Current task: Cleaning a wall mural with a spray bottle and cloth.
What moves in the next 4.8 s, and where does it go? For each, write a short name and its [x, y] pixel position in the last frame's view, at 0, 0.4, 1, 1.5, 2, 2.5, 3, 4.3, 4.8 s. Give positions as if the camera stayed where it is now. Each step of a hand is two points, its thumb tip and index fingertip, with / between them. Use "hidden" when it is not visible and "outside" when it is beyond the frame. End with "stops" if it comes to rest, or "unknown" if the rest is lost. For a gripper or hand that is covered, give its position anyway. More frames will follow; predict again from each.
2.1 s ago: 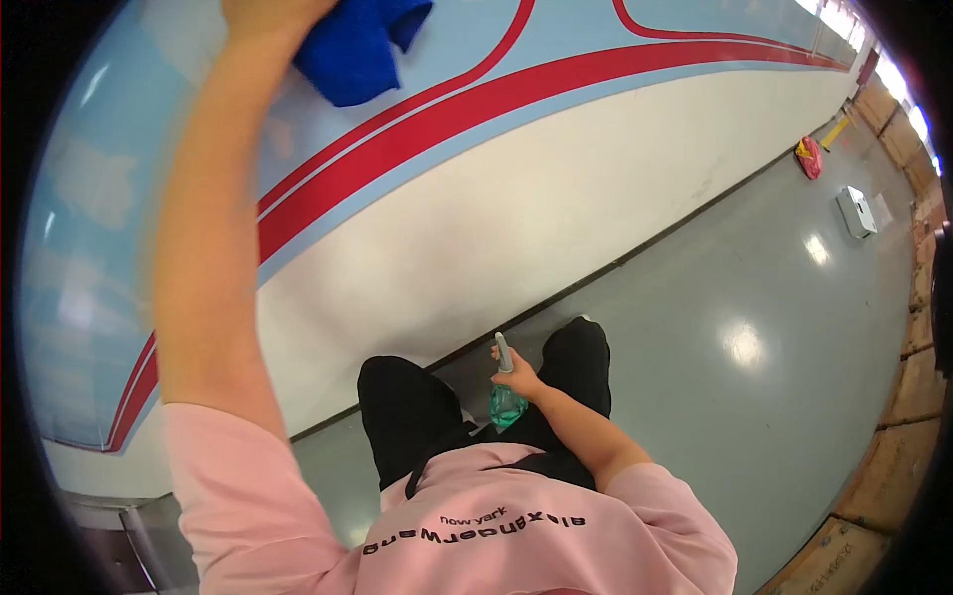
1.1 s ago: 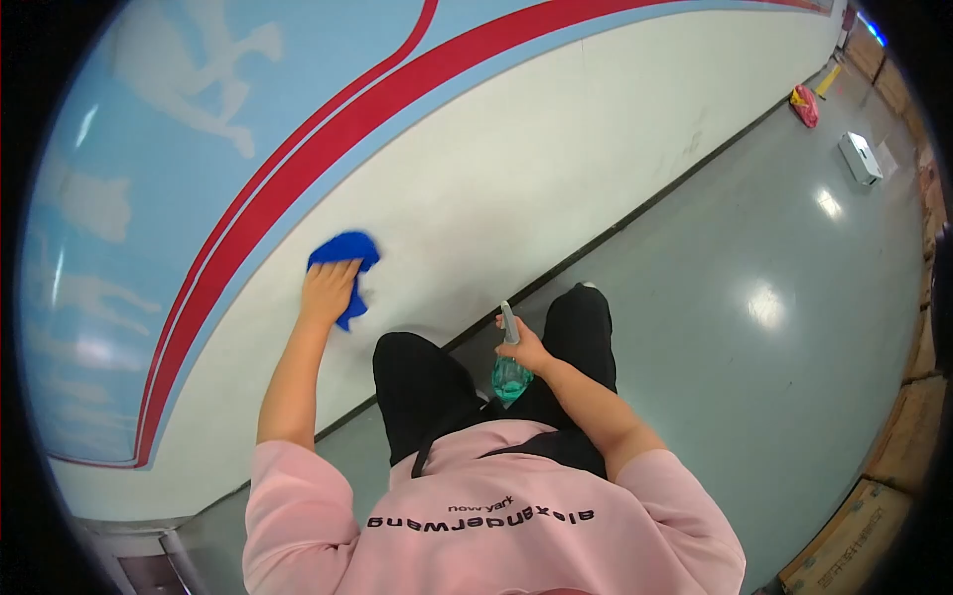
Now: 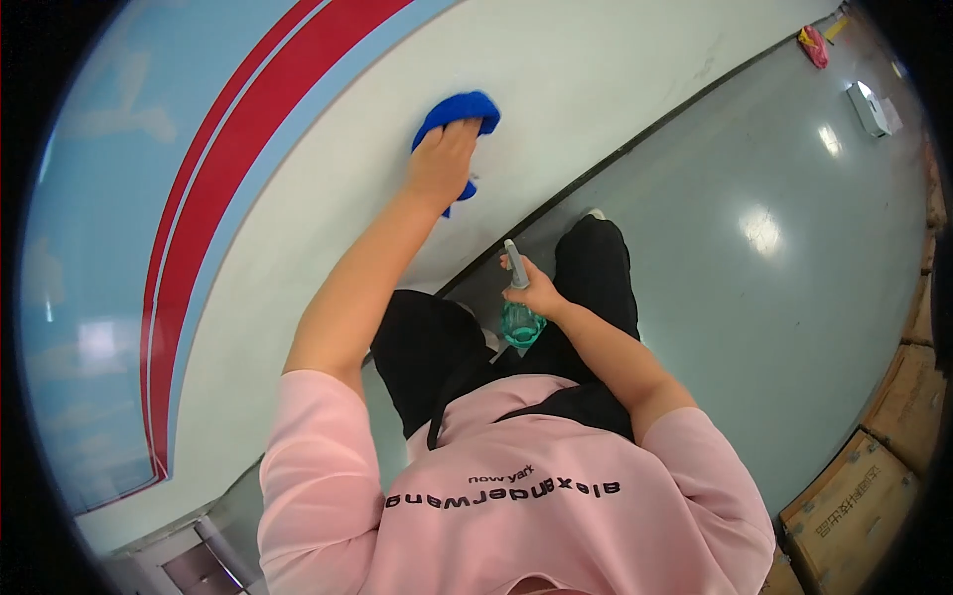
blue cloth: [456, 129] [478, 116] [491, 106] [540, 109] [478, 297] [470, 307] [462, 304] [480, 218] [390, 208]
green spray bottle: [520, 309] [522, 311] [521, 310] [525, 312] [532, 301] [474, 279] [474, 255] [542, 290] [537, 295]
left hand: [456, 151]/[468, 118] [475, 133]/[490, 103] [488, 126]/[505, 96] [548, 131]/[545, 117] [458, 280]/[453, 272] [441, 294]/[450, 292] [436, 298]/[443, 290] [448, 225]/[455, 221] [337, 234]/[344, 215]
right hand: [501, 295]/[499, 259] [501, 297]/[494, 261] [502, 298]/[497, 262] [505, 298]/[502, 263] [513, 289]/[511, 255] [442, 270]/[436, 226] [432, 245]/[432, 208] [527, 276]/[529, 244] [521, 277]/[523, 246]

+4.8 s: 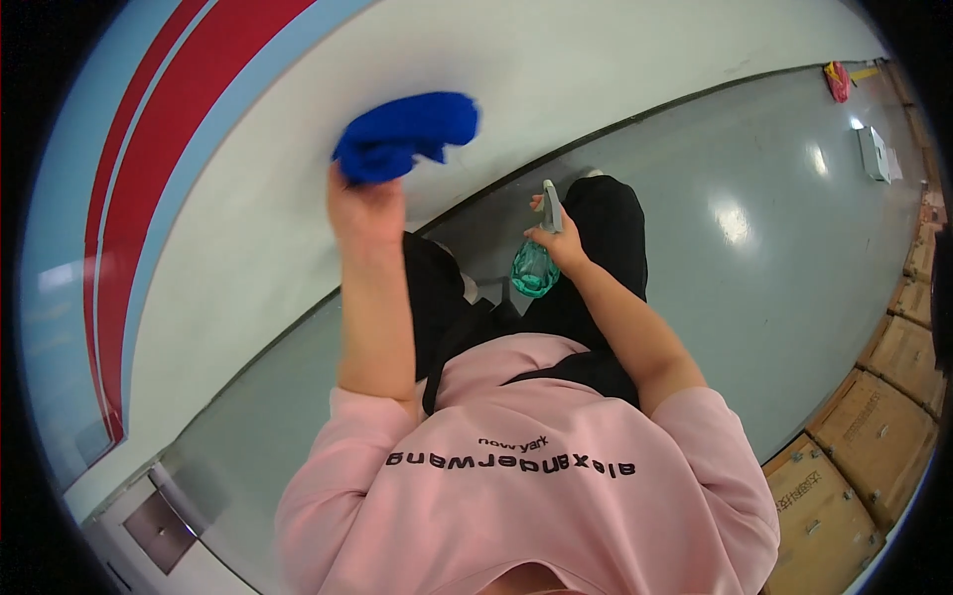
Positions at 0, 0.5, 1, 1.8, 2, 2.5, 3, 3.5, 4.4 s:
blue cloth: [404, 134] [433, 158] [496, 124] [326, 180] [198, 314] [228, 210] [449, 131] [389, 169] [443, 200]
left hand: [332, 158]/[345, 135] [413, 149]/[403, 138] [464, 109]/[459, 108] [284, 191]/[280, 183] [172, 326]/[165, 319] [242, 180]/[214, 207] [465, 151]/[469, 143] [393, 196]/[392, 193] [436, 224]/[436, 217]
right hand: [525, 233]/[530, 200] [522, 234]/[526, 202] [523, 235]/[528, 201] [526, 229]/[533, 195] [527, 229]/[533, 195] [525, 231]/[530, 196] [528, 232]/[531, 198] [532, 229]/[539, 193] [528, 252]/[529, 215]

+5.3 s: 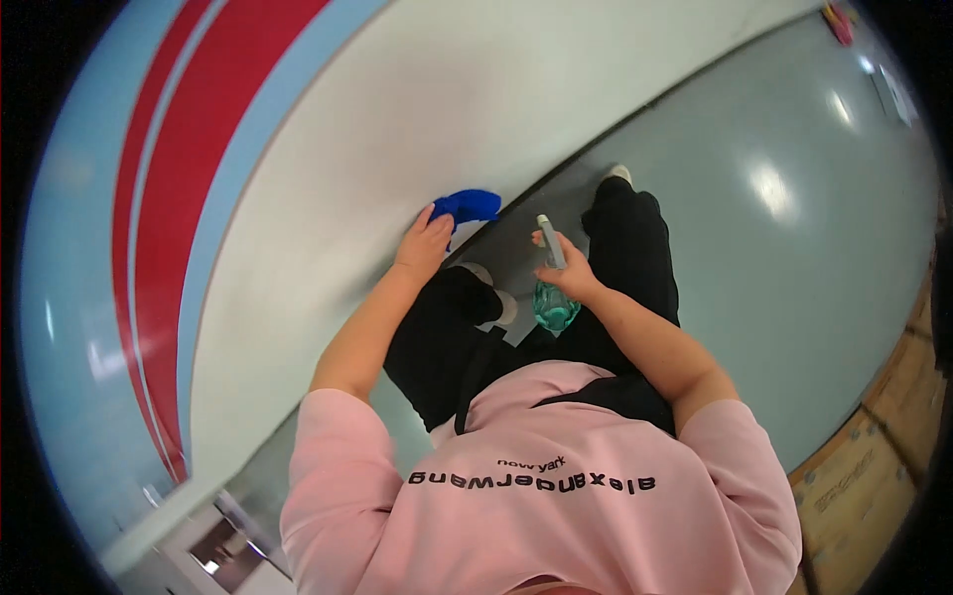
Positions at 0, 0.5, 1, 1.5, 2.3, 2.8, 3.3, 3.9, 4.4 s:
blue cloth: [465, 208] [238, 328] [238, 344] [221, 342] [238, 332] stops
green spray bottle: [555, 289] [573, 264] [577, 254] [583, 246] [581, 249] [578, 248] stops
left hand: [434, 244]/[441, 225] [261, 340]/[251, 339] [204, 380]/[205, 371] [214, 331]/[212, 343] [212, 344]/[217, 348] [208, 345]/[218, 342] [210, 343]/[214, 343] [211, 342]/[220, 342] [206, 343]/[210, 340]
right hand: [534, 274]/[532, 237] [555, 248]/[556, 210] [560, 236]/[563, 201] [566, 230]/[566, 196] [563, 232]/[565, 200] [560, 230]/[560, 198] stops

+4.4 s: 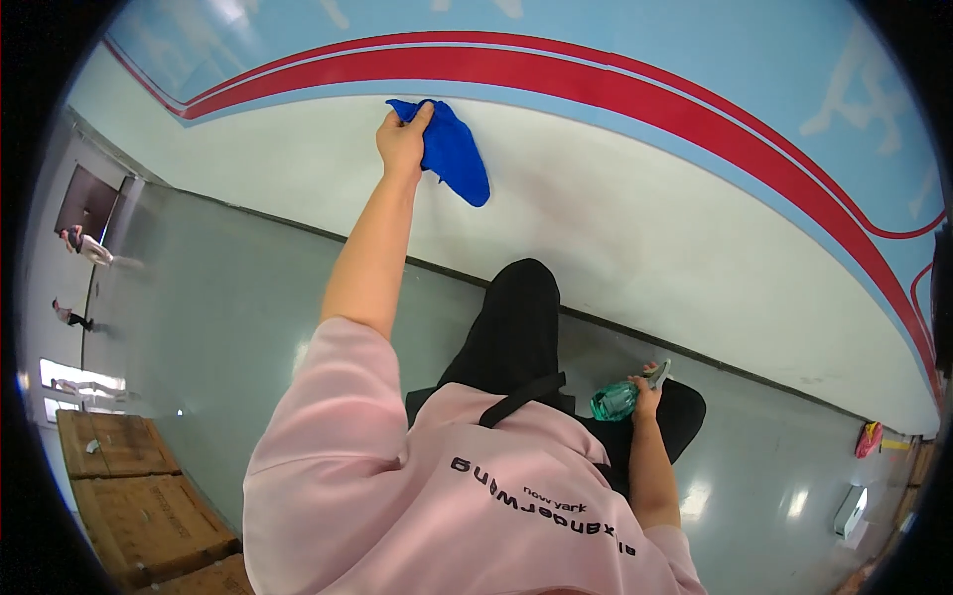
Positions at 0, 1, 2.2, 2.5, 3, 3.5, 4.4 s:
blue cloth: [450, 150] [410, 145] [446, 147] [455, 139] [524, 159] [423, 179] [460, 182]
left hand: [423, 103]/[419, 107] [413, 129]/[406, 137] [442, 129]/[435, 125] [436, 107]/[433, 111] [595, 160]/[588, 147] [366, 164]/[376, 155] [436, 163]/[432, 162]

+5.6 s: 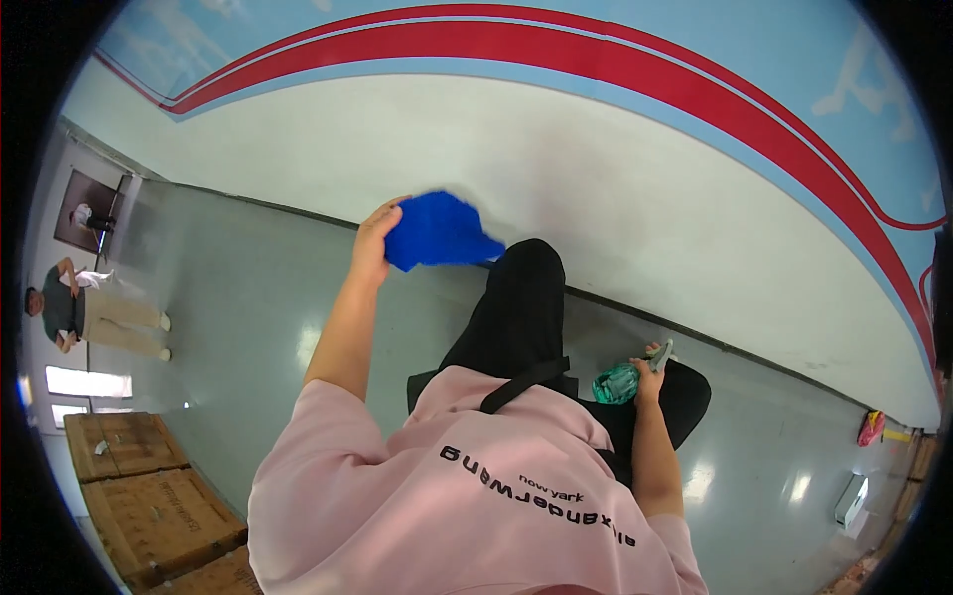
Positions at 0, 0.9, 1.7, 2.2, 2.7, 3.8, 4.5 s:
blue cloth: [438, 232] [415, 249] [411, 267] [438, 260] [386, 113] [411, 107] [408, 104]
green spray bottle: [625, 376] [570, 338] [464, 330] [515, 324] [641, 364] [628, 375] [625, 373]
left hand: [393, 204]/[407, 202] [399, 246]/[399, 204] [411, 275]/[409, 248] [422, 254]/[415, 232] [397, 120]/[366, 102] [412, 130]/[403, 99] [415, 104]/[393, 77]
right hand: [632, 358]/[649, 342] [556, 337]/[555, 283] [431, 315]/[429, 274] [486, 315]/[476, 264] [641, 341]/[661, 315] [628, 358]/[648, 339] [628, 356]/[647, 337]

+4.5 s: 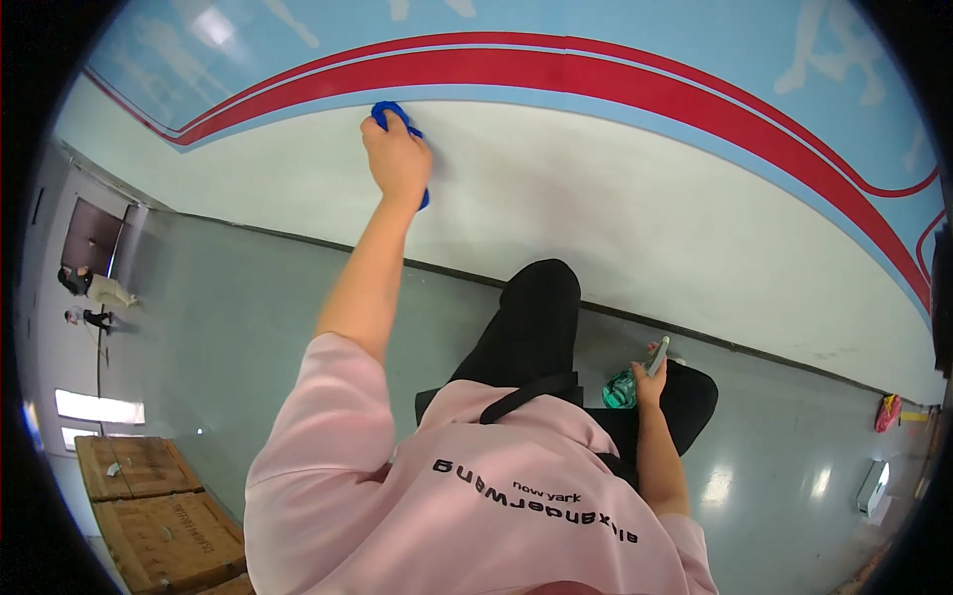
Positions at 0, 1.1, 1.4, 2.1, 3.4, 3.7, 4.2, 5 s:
blue cloth: [399, 134] [530, 172] [572, 147] [399, 267] [439, 198] [434, 182] [491, 195] [407, 196]
left hand: [406, 134]/[384, 110] [546, 183]/[555, 164] [562, 167]/[572, 147] [390, 246]/[374, 225] [422, 167]/[397, 166] [447, 179]/[423, 167] [493, 191]/[464, 175] [408, 193]/[399, 180]

